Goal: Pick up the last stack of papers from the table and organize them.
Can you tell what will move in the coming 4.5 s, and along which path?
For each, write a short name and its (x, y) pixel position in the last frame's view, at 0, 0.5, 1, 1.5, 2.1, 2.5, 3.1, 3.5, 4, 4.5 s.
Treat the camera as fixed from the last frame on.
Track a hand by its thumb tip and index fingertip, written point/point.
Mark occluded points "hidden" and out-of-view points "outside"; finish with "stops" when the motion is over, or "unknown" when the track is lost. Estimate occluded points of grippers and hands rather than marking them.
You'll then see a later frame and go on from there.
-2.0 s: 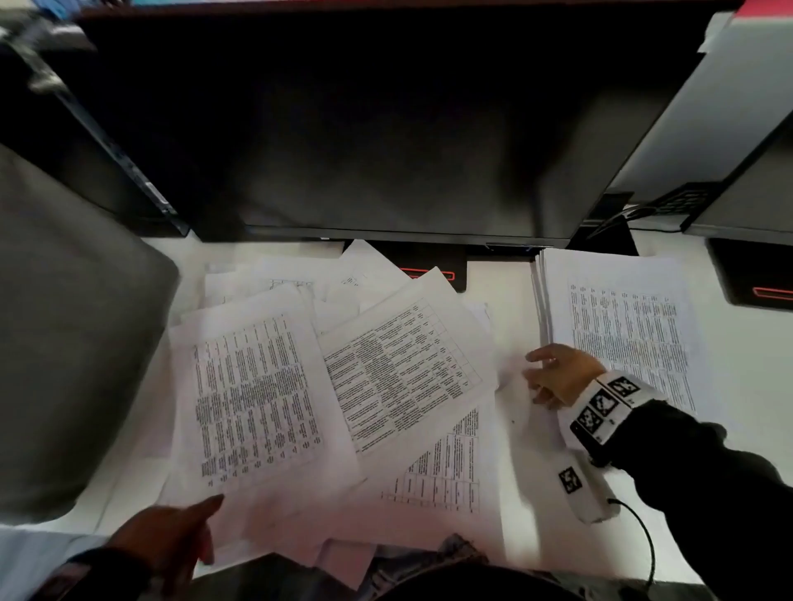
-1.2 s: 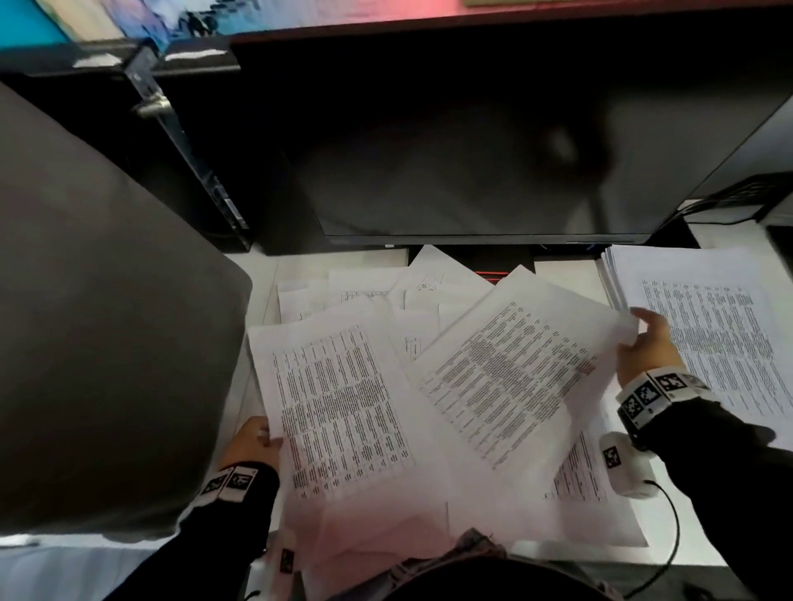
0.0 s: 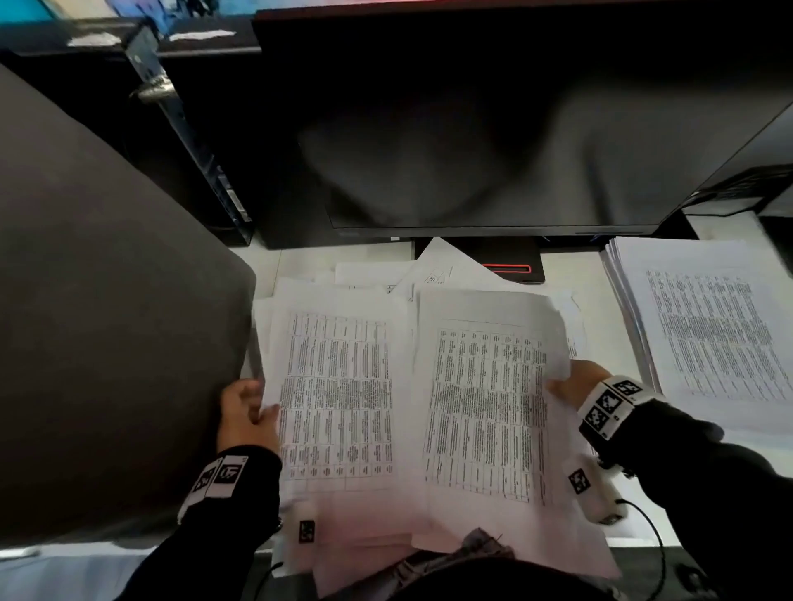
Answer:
bundle of printed sheets: (415, 406) (436, 415) (438, 410) (430, 413) (392, 380) (379, 348) (423, 367) (445, 309) (493, 294) (486, 277)
left hand: (272, 406)/(259, 385) (320, 404)/(307, 391) (334, 407)/(308, 404) (321, 411)/(306, 403) (269, 370)/(250, 332) (264, 322)/(256, 291) (356, 354)/(341, 338) (377, 326)/(374, 300) (424, 305)/(412, 274) (427, 303)/(417, 281)
right hand: (553, 381)/(555, 390) (571, 392)/(572, 396) (572, 396)/(571, 410) (571, 393)/(573, 405) (563, 377)/(562, 389) (551, 338)/(549, 346) (519, 347)/(521, 358) (548, 313)/(542, 306) (571, 311)/(570, 288) (566, 306)/(565, 274)

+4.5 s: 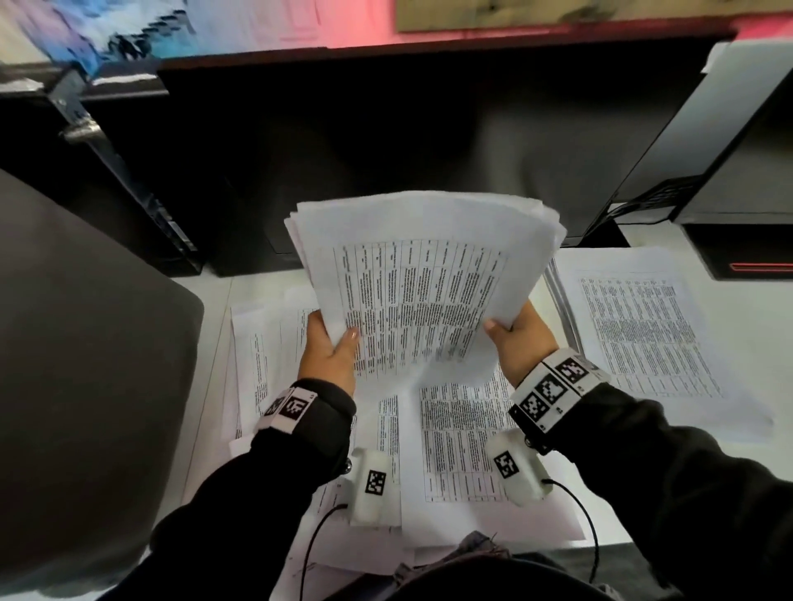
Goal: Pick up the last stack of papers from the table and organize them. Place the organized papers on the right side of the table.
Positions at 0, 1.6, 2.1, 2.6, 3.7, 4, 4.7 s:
bundle of printed sheets: (421, 295) hidden hidden (636, 332) stops

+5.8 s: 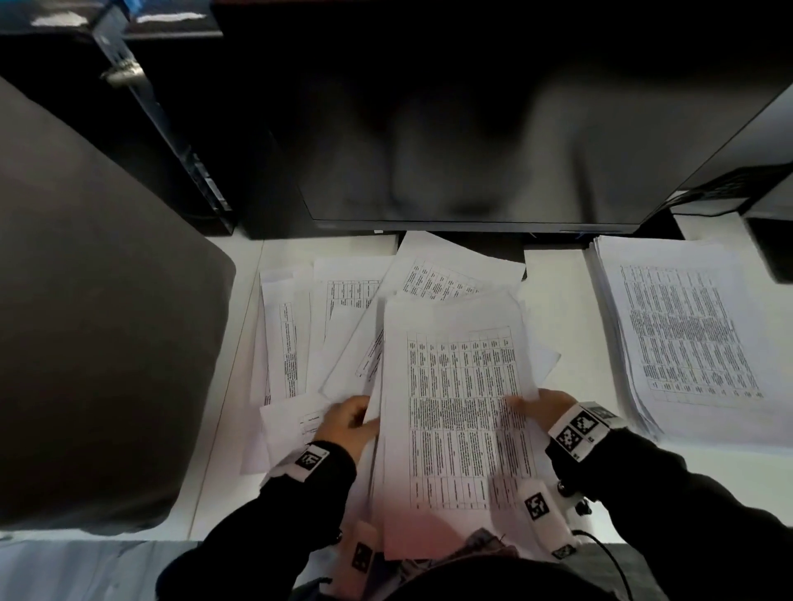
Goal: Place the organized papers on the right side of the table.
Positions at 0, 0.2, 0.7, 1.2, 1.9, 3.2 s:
bundle of printed sheets: (461, 418) (478, 408) (482, 394) (482, 392) (458, 400) (465, 323)
left hand: (379, 419)/(382, 404) (337, 389)/(330, 377) (356, 420)/(368, 386) (347, 409)/(337, 381) (351, 398)/(344, 385) (360, 344)/(364, 337)
right hand: (507, 396)/(524, 405) (526, 396)/(541, 401) (531, 383)/(546, 395) (536, 380)/(551, 392) (511, 398)/(529, 415) (523, 348)/(528, 318)

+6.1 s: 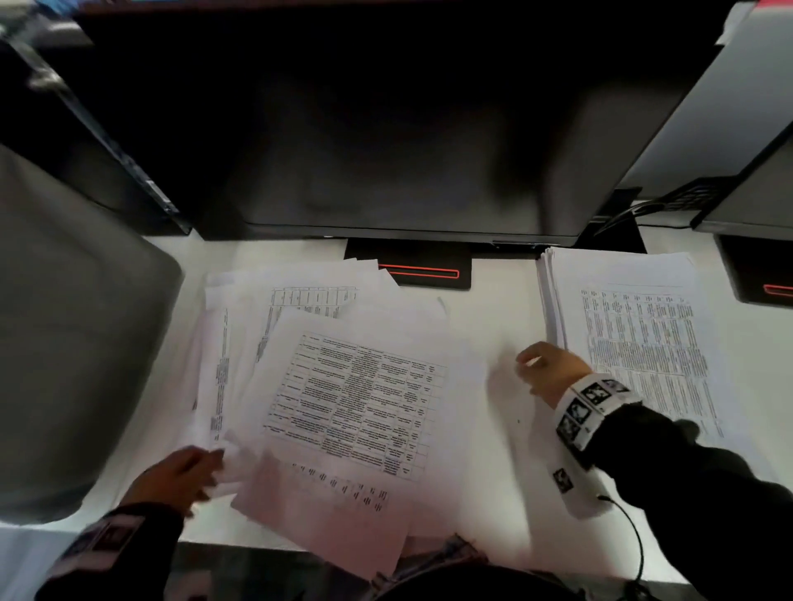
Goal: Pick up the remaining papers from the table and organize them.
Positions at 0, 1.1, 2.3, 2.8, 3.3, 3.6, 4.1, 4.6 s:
bundle of printed sheets: (341, 399) (329, 396) (364, 383) (328, 391) (369, 386) (356, 387) (349, 395) (341, 390)

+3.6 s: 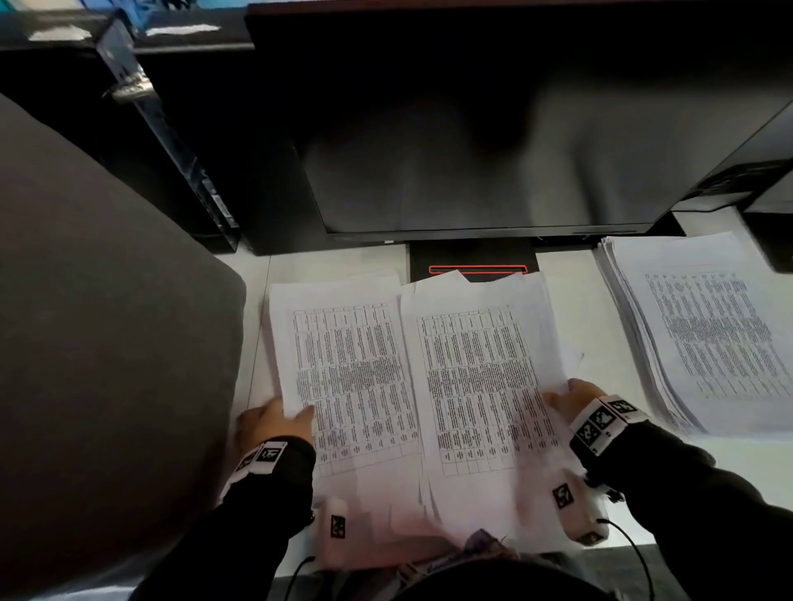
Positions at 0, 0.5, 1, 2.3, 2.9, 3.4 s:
bundle of printed sheets: (434, 390) (427, 399) (421, 395) (442, 366) (467, 287) (455, 290)
left hand: (313, 402)/(300, 410) (312, 416)/(293, 407) (300, 417)/(293, 407) (380, 384)/(372, 367) (400, 327)/(363, 295) (397, 323)/(381, 291)
right hand: (543, 395)/(557, 400) (549, 405)/(564, 403) (545, 412)/(560, 391) (529, 371)/(515, 366) (547, 314)/(544, 297) (530, 320)/(534, 287)

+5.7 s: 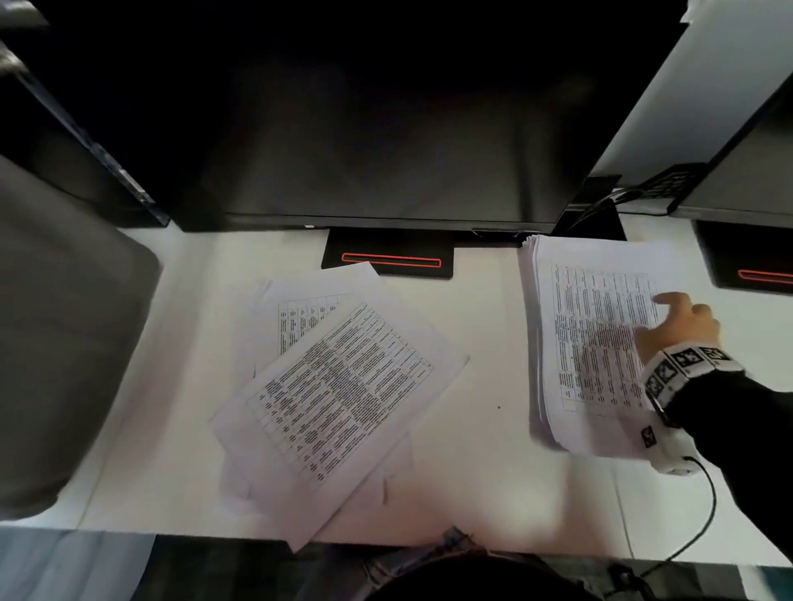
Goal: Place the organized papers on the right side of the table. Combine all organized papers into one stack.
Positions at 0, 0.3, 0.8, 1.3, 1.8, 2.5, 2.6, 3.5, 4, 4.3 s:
bundle of printed sheets: (337, 392) (337, 392) (360, 390) (321, 355) (329, 370) (372, 248) (365, 269) (518, 372) (603, 348) (594, 346)

